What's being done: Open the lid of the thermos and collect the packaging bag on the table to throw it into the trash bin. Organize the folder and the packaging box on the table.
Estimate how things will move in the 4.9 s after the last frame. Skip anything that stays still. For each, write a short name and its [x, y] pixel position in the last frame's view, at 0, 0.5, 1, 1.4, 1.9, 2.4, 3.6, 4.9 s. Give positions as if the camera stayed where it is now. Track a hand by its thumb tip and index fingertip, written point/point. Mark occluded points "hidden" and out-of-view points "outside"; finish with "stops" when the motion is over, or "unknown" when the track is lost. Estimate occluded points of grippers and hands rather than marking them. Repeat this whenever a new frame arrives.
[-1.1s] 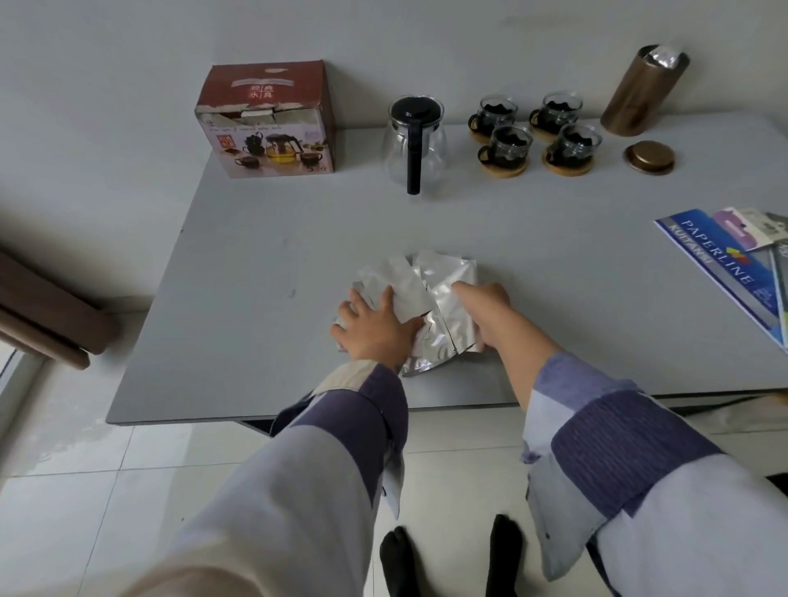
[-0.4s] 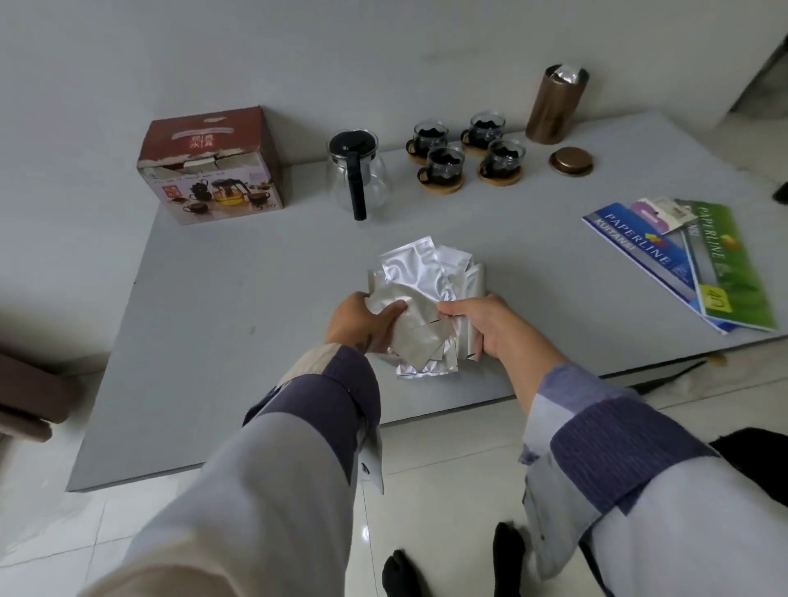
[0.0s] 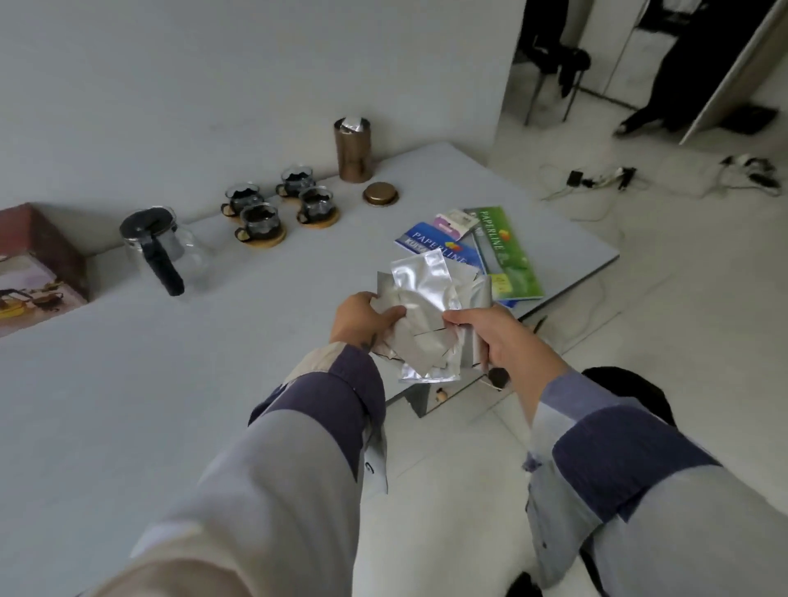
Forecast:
bunch of silver foil packaging bags: [431, 315] [638, 343] [640, 398] [587, 424] [587, 424] [587, 424] hidden hidden
blue Paperline receipt book: [451, 252] [451, 252] [451, 252] [451, 252] [451, 252] [451, 252] [458, 275] [446, 208]
green Paperline receipt book: [505, 252] [505, 252] [505, 252] [505, 252] [505, 252] [505, 252] [495, 272] [476, 197]
small purple and white box: [456, 223] [456, 223] [456, 223] [456, 223] [456, 223] [456, 223] [487, 221] [461, 154]
left hand: [407, 305]/[384, 305] [697, 311]/[650, 311] [697, 331]/[664, 330] [669, 354]/[654, 335] [678, 281]/[660, 264] [529, 236]/[508, 220] [448, 260]/[406, 238] [426, 161]/[409, 156]
right hand: [436, 319]/[448, 318] [737, 335]/[734, 334] [734, 356]/[735, 358] [711, 360]/[721, 366] [714, 283]/[713, 283] [574, 224]/[564, 220] [476, 228]/[507, 214] [463, 153]/[466, 142]

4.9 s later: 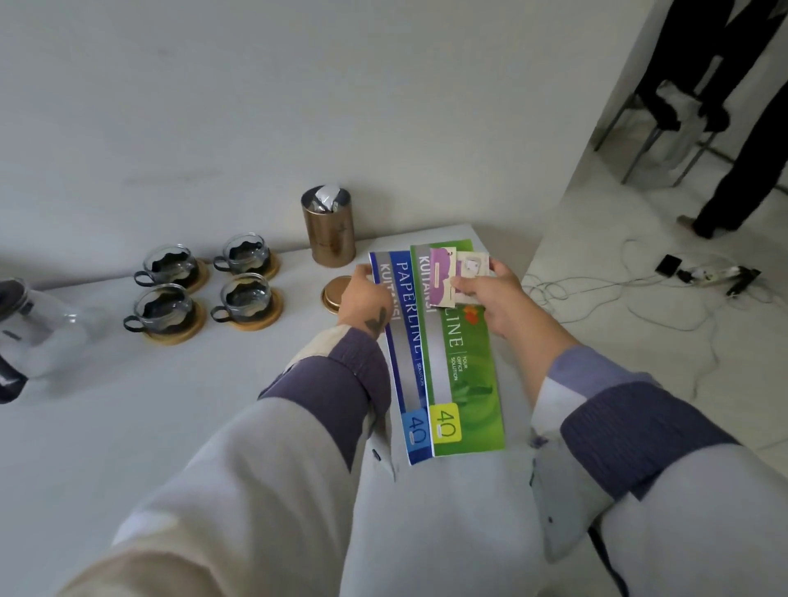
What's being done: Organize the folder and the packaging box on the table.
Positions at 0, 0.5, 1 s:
blue Paperline receipt book: [408, 354] [401, 289] [431, 353]
green Paperline receipt book: [459, 348] [433, 281] [421, 295]
small purple and white box: [458, 276] [424, 229] [400, 237]
left hand: [391, 284]/[376, 267] [390, 230]/[390, 225] [392, 242]/[389, 247]
right hand: [450, 285]/[468, 262] [419, 230]/[425, 221] [395, 237]/[411, 238]

